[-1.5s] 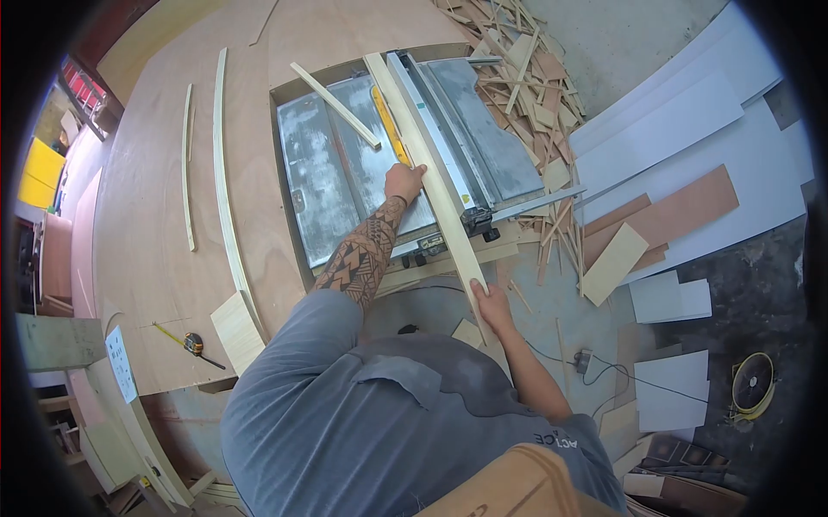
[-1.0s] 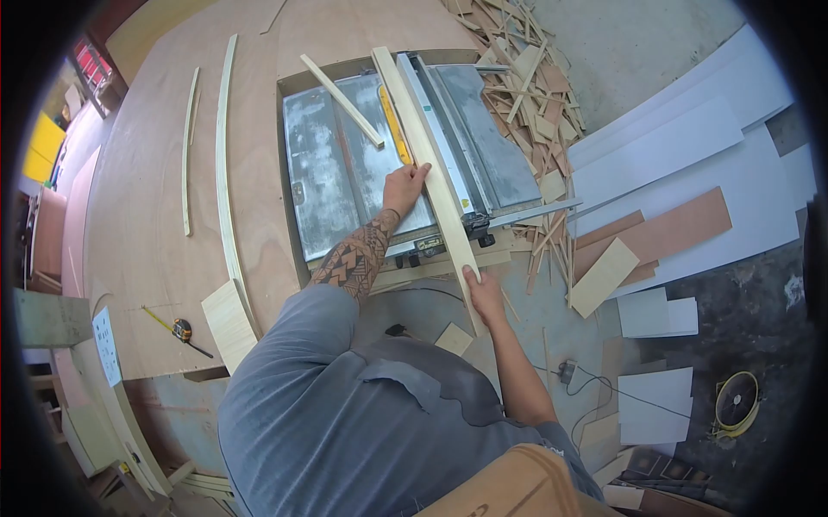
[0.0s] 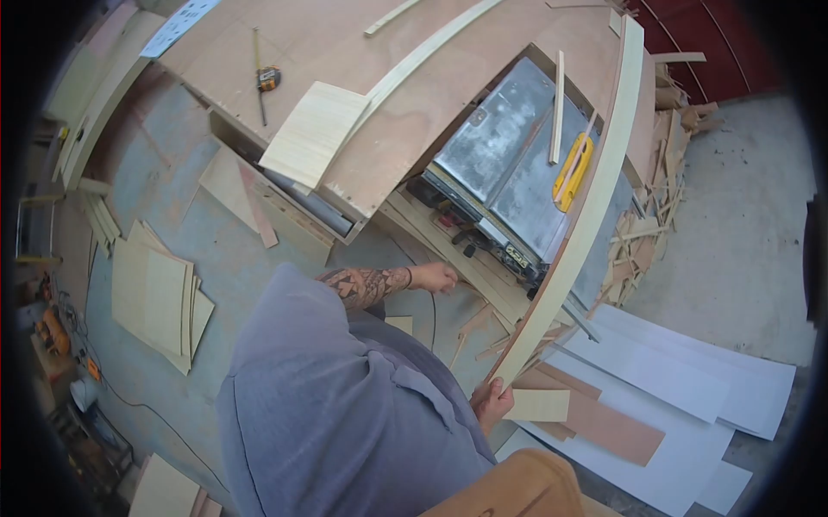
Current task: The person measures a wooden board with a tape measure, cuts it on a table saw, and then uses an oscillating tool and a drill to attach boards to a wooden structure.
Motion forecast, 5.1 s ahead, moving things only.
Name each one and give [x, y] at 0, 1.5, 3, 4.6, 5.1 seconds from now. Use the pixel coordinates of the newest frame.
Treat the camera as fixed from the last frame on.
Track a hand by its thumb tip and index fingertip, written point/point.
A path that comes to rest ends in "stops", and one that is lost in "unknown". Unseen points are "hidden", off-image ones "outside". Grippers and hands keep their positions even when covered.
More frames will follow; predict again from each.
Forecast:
long pale plywood strip: [596, 207] [394, 77] [68, 163] hidden hidden
left hand: [451, 280]/[452, 280] [271, 99]/[281, 84] [120, 312]/[127, 316] [75, 237]/[74, 239] [57, 252]/[56, 252]
right hand: [499, 378]/[494, 378] [327, 353]/[332, 354] [102, 205]/[114, 205] [53, 138]/[59, 137] unknown

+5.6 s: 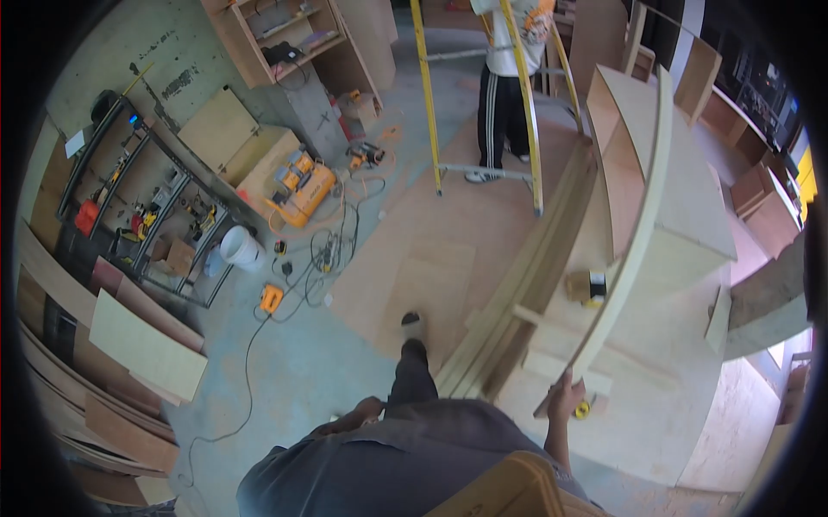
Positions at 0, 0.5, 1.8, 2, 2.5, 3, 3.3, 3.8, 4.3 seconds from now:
long pale plywood strip: [642, 233] [613, 172] [612, 86] [605, 82] [637, 102] [655, 134] [639, 127] [638, 123] [642, 144]
black and orange tape measure with strap: hidden hidden hidden hidden outside [614, 89] [639, 106] stops
left hand: [384, 409]/[385, 405] [353, 316]/[356, 311] outside outside outside [611, 83]/[619, 80] [634, 101]/[645, 96] [571, 94]/[572, 96] [569, 107]/[570, 109]
right hand: [570, 368]/[566, 376] [541, 251]/[535, 262] [556, 106]/[557, 117] [550, 100]/[552, 111] [581, 108]/[581, 121] [608, 119]/[602, 128] [602, 106]/[598, 110] [633, 123]/[633, 129] [658, 144]/[665, 162]

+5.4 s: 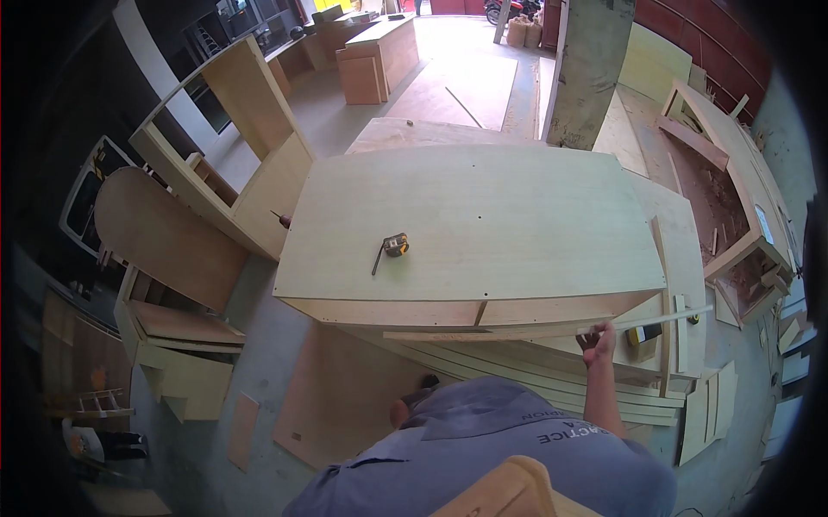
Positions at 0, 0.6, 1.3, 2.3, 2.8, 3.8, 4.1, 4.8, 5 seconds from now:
long pale plywood strip: [563, 331] [525, 333] [452, 317] [422, 313] [437, 308] [468, 314] [468, 315] [458, 313] [454, 314]
left hand: [392, 375]/[390, 373] [402, 410]/[401, 409] [356, 346]/[360, 349] [322, 300]/[339, 298] [316, 299]/[338, 300] [452, 299]/[459, 295] [467, 319]/[471, 308] [460, 310]/[460, 298] [438, 325]/[439, 318]
right hand: [598, 323]/[599, 326] [576, 328]/[574, 330] [504, 311]/[499, 311] [532, 295]/[514, 297] [530, 299]/[521, 302] stops

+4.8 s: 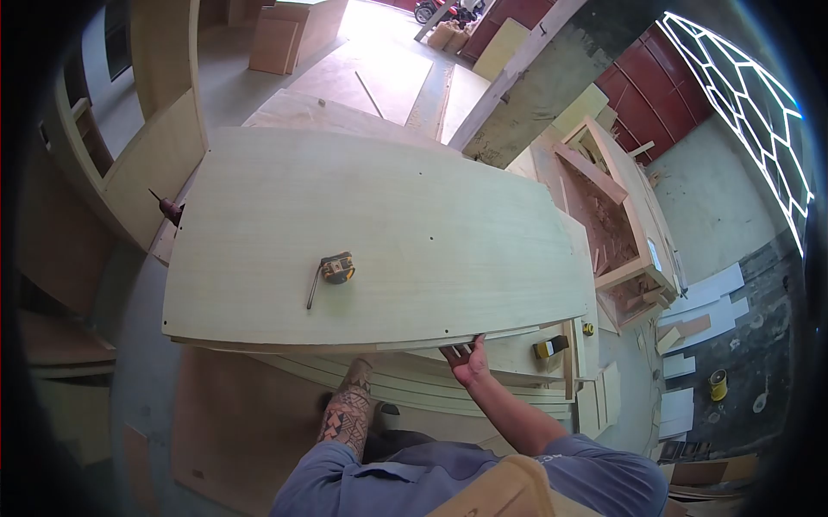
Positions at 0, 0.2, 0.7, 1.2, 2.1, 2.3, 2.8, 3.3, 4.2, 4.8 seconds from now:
long pale plywood strip: [395, 344] [392, 346] [487, 343] [620, 225] [252, 280] [264, 236] [208, 177] [246, 170] [227, 173] [387, 315]
yellow and black oscillating tool: hidden hidden hidden hidden [203, 175] [203, 175] [203, 167] [217, 178] [174, 91] [254, 330]
left hand: [393, 338]/[390, 324] [369, 357]/[368, 347] [333, 471]/[335, 468] [335, 474]/[326, 472] [193, 382]/[191, 382] [171, 318]/[172, 316] [216, 183]/[217, 180] [231, 192]/[232, 184] [140, 114]/[152, 94] [191, 368]/[241, 344]
right hand: [485, 332]/[466, 332] [487, 332]/[466, 332] [618, 313]/[595, 295] [634, 143]/[596, 143] [266, 270]/[286, 279] [279, 233]/[289, 230] [198, 237]/[208, 200] [199, 237]/[212, 202] [203, 218]/[219, 195] [285, 271]/[245, 284]

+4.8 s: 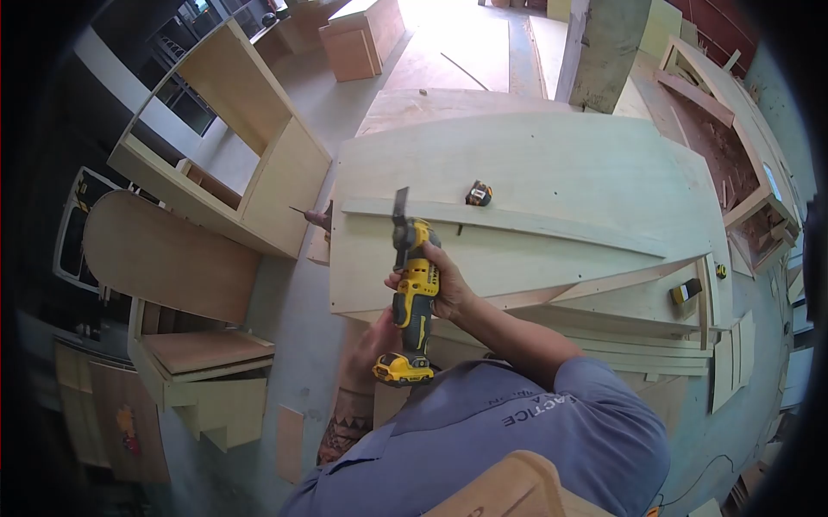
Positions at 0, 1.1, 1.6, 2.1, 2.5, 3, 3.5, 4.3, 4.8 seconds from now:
long pale plywood strip: [505, 221] [505, 221] [505, 221] [505, 221] [505, 221] [497, 246] [531, 201] [523, 249] [545, 253]
black and orange tape measure with strap: [479, 195] [483, 223] [480, 223] [482, 178] [474, 225] [481, 246] stops
yellow and black oscillating tool: [414, 291] [369, 337] [379, 326] [365, 340] [362, 338] [368, 332] [411, 277] [400, 306] [386, 366]
left hand: [365, 322]/[404, 302] [376, 358]/[380, 343] [382, 343]/[389, 333] [367, 356]/[386, 355] [367, 353]/[382, 351] [372, 347]/[379, 338] [416, 288]/[416, 278] [421, 314]/[392, 288] [407, 375]/[381, 354]
right hand: [434, 240]/[403, 256] [481, 238]/[485, 202] [476, 241]/[472, 216] [476, 188]/[475, 169] [473, 211]/[467, 218] [471, 251]/[479, 234] [523, 201]/[527, 175] [520, 243]/[512, 215] [538, 247]/[543, 234]

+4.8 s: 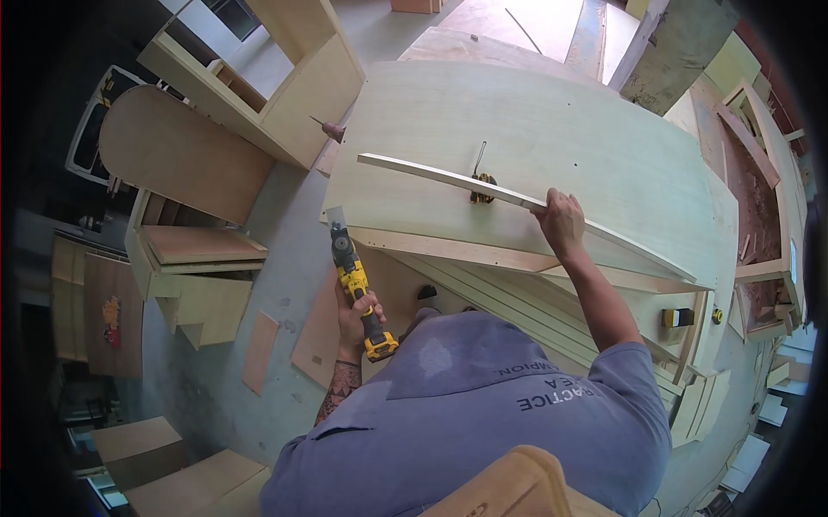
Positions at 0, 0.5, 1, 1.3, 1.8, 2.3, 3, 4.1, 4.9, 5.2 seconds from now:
long pale plywood strip: [530, 204] [551, 194] [527, 196] [523, 194] [520, 188] [517, 187] [518, 186] [517, 187] [490, 188] [504, 190]
yellow and black oscillating tool: [354, 286] [372, 270] [408, 245] [415, 241] [417, 237] [417, 237] hidden [420, 238] stops
left hand: [370, 298]/[352, 271] [389, 285]/[369, 254] [423, 269]/[389, 208] [427, 268]/[401, 207] stops
right hand: [541, 211]/[548, 199] [530, 200]/[533, 172] [501, 197]/[503, 177] [501, 198]/[505, 184] stops

